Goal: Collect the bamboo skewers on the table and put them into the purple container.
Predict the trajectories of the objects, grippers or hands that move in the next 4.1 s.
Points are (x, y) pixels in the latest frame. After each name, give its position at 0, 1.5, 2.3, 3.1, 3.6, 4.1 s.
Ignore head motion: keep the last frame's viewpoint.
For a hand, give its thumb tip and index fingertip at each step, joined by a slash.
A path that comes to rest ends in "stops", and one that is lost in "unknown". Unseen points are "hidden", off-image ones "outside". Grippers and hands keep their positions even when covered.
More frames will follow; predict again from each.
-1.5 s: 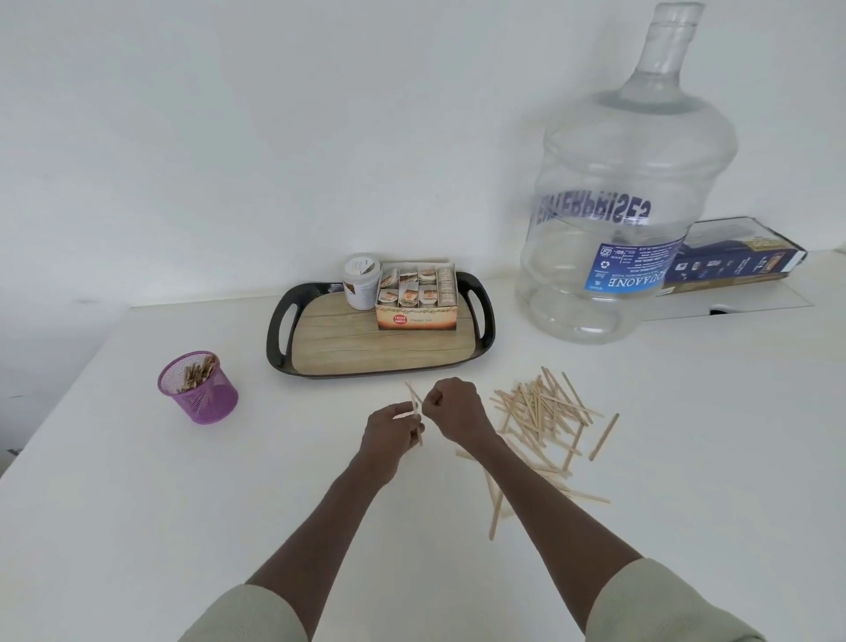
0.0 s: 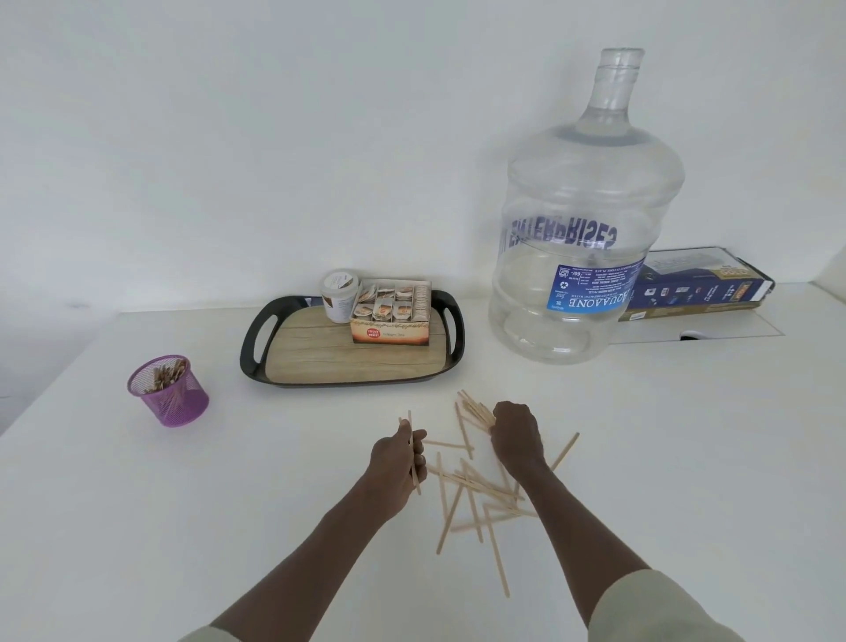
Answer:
bundle of bamboo skewers: (412, 453) (411, 393) (406, 378) (336, 387) (286, 392) (237, 394)
left hand: (406, 422)/(428, 438) (406, 372)/(424, 386) (430, 355)/(423, 386) (365, 385)/(347, 406) (303, 400)/(290, 413) (264, 397)/(252, 412)
right hand: (511, 433)/(502, 434) (445, 386)/(439, 390) (439, 379)/(400, 375) (326, 351)/(330, 356) (295, 379)/(280, 389) (242, 370)/(229, 381)

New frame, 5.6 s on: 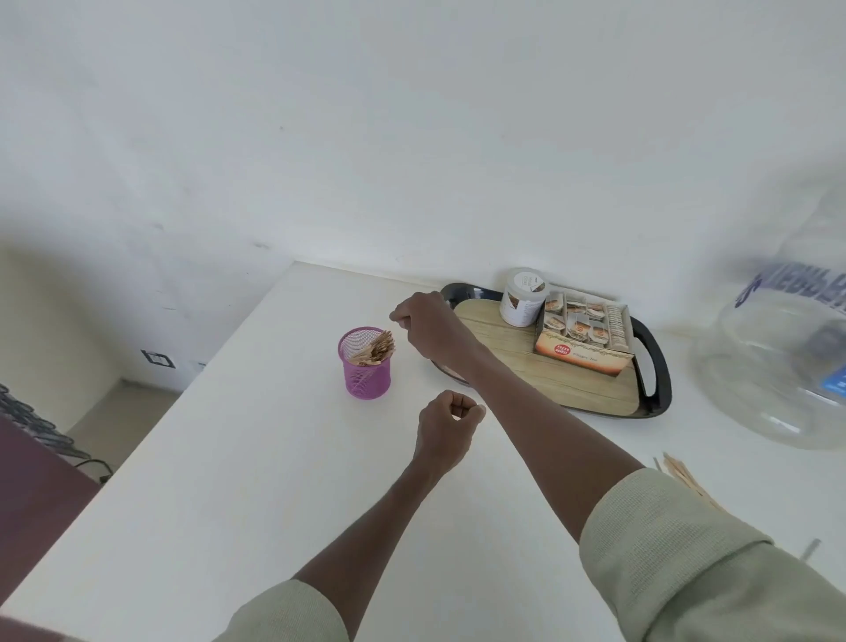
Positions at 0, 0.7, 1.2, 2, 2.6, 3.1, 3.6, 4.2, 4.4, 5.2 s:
bundle of bamboo skewers: hidden hidden (728, 512) (722, 500) (721, 500) (739, 489) (739, 496) (700, 473) (682, 469) (660, 455)
left hand: (480, 406)/(475, 412) (615, 472)/(605, 475) (729, 630)/(652, 495) (642, 524)/(645, 536) (630, 500)/(633, 505) (616, 488)/(624, 493) (633, 500)/(651, 509) (681, 498)/(709, 506) (665, 478)/(689, 488) (651, 450)/(655, 444)
right hand: (431, 326)/(411, 343) (633, 408)/(616, 409) (771, 514)/(797, 511) (716, 497)/(733, 518) (730, 511)/(737, 512) (736, 501)/(753, 506) (718, 489)/(747, 503) (695, 481)/(696, 498) (685, 480)/(690, 502) (694, 472)/(676, 463)

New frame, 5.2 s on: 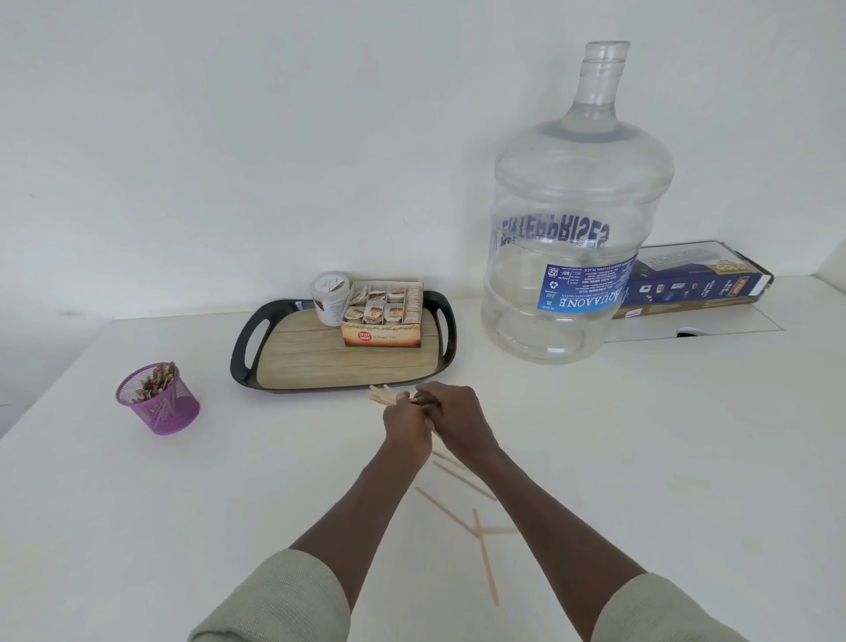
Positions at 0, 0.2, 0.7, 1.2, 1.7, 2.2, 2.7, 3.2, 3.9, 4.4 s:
bundle of bamboo skewers: (400, 401) (406, 405) (415, 393) (403, 385) (365, 389) (308, 404) (250, 404) (186, 382) (100, 375) hidden
left hand: (410, 400)/(417, 394) (401, 397)/(410, 391) (423, 359)/(422, 389) (428, 359)/(426, 384) (399, 385)/(404, 401) (334, 405)/(335, 422) (279, 411)/(269, 424) (241, 405)/(229, 404) (237, 427)/(221, 427) (241, 423)/(228, 427)
right hand: (432, 407)/(422, 404) (451, 395)/(445, 396) (457, 394)/(428, 408) (447, 387)/(404, 389) (401, 368)/(373, 385) (298, 391)/(301, 392) (263, 396)/(255, 402) (218, 357)/(209, 362) (147, 355)/(121, 367) (155, 349)/(126, 349)

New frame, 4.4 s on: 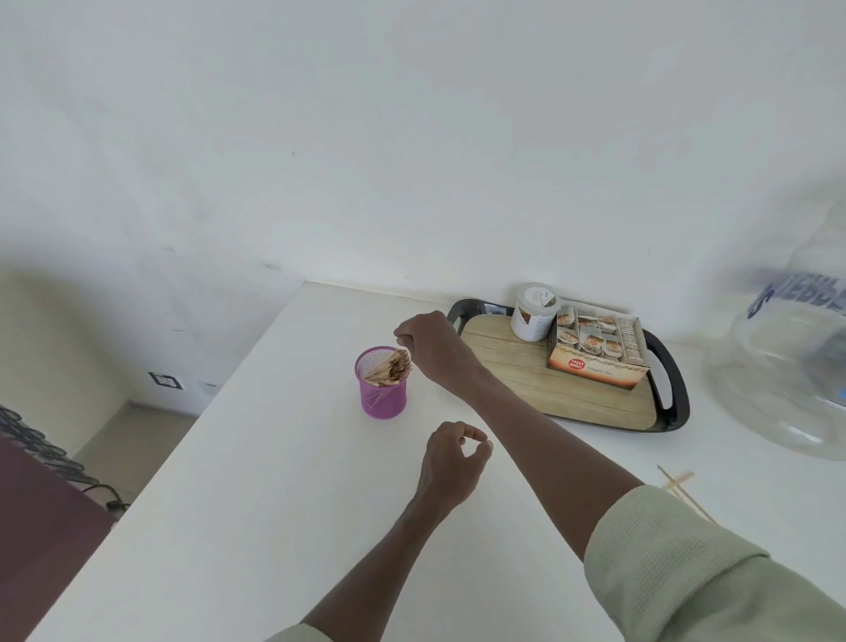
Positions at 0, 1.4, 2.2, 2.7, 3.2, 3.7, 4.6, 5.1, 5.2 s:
bundle of bamboo skewers: hidden (742, 570) (753, 568) (739, 554) (750, 560) (700, 536) (707, 527) (730, 526) (731, 526)
left hand: (491, 440)/(483, 443) (708, 606)/(721, 519) (722, 556)/(706, 551) (705, 534)/(701, 539) (700, 513)/(697, 501) (654, 532)/(638, 496) (603, 494)/(612, 495) (629, 490)/(630, 490) (634, 494)/(643, 493)
right hand: (424, 343)/(418, 342) (757, 564)/(772, 546) outside/(813, 607) (825, 630)/(819, 615) (829, 615)/(833, 618) (739, 541)/(755, 561) (735, 537)/(733, 538) (762, 547)/(774, 554) (761, 548)/(774, 554)

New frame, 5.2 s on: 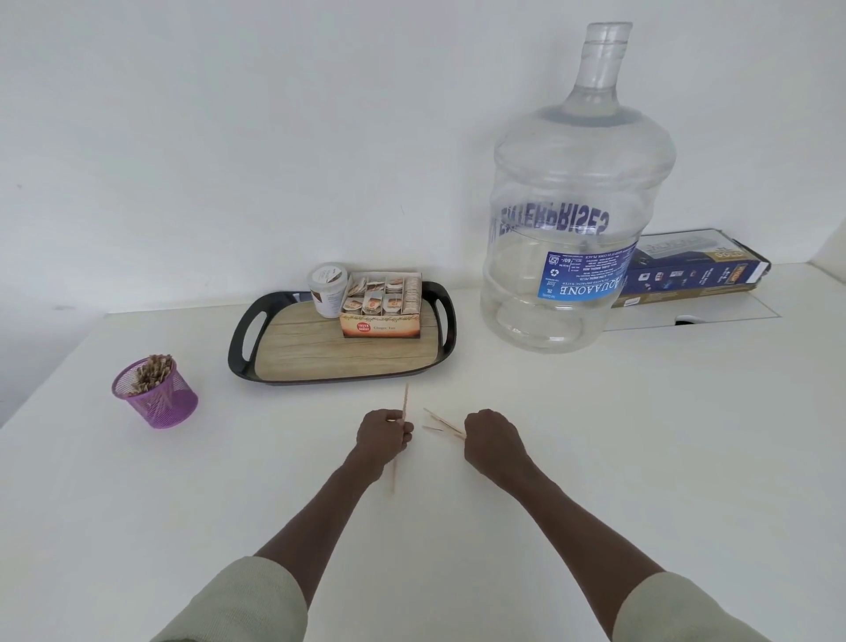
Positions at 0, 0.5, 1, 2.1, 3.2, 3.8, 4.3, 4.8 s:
bundle of bamboo skewers: (449, 426) (443, 416) (408, 423) (414, 427) (360, 353) (334, 371) (288, 389) (248, 404)
left hand: (397, 426)/(407, 422) (423, 407)/(441, 413) (405, 398)/(414, 408) (407, 357)/(417, 399) (385, 332)/(376, 364) (369, 371)/(355, 393) (316, 394)/(311, 413) (274, 413)/(258, 428)
right hand: (484, 438)/(481, 438) (447, 421)/(461, 435) (453, 424)/(454, 425) (419, 407)/(420, 422) (406, 368)/(364, 358) (371, 366)/(350, 374) (285, 382)/(280, 373) (257, 396)/(251, 399)

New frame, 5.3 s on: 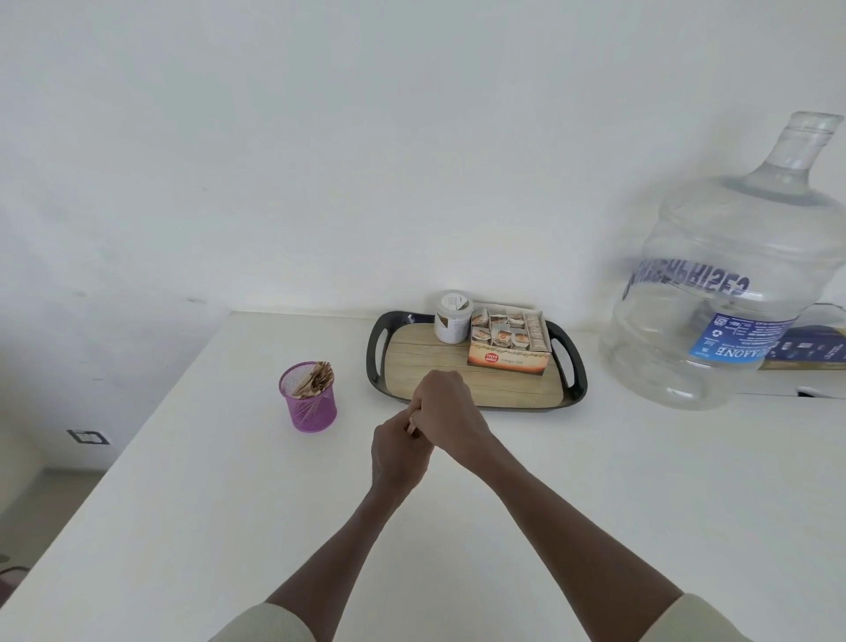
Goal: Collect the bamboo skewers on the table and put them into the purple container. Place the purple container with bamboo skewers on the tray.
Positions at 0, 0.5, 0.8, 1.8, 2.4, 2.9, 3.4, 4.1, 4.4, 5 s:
purple mesh container: (309, 397) (309, 397) (309, 397) (309, 397) (309, 395) (345, 390) (460, 417) (492, 430) (485, 430) (469, 432)
bundle of bamboo skewers: (411, 426) (329, 361) (307, 365) hidden hidden hidden hidden hidden hidden hidden
left hand: (424, 431)/(419, 445) (382, 444)/(369, 438) (382, 448)/(372, 442) (396, 463)/(355, 429) (388, 468)/(360, 434) (396, 464)/(358, 427) (419, 458)/(380, 431) (424, 463)/(382, 434) stops
right hand: (422, 415)/(415, 417) (354, 340)/(348, 344) (324, 340)/(320, 346) (311, 421)/(354, 362) (286, 416)/(323, 369) (324, 404)/(357, 366) (441, 433)/(472, 394) (471, 444)/(506, 408) (465, 447)/(498, 411) (455, 451)/(484, 406)

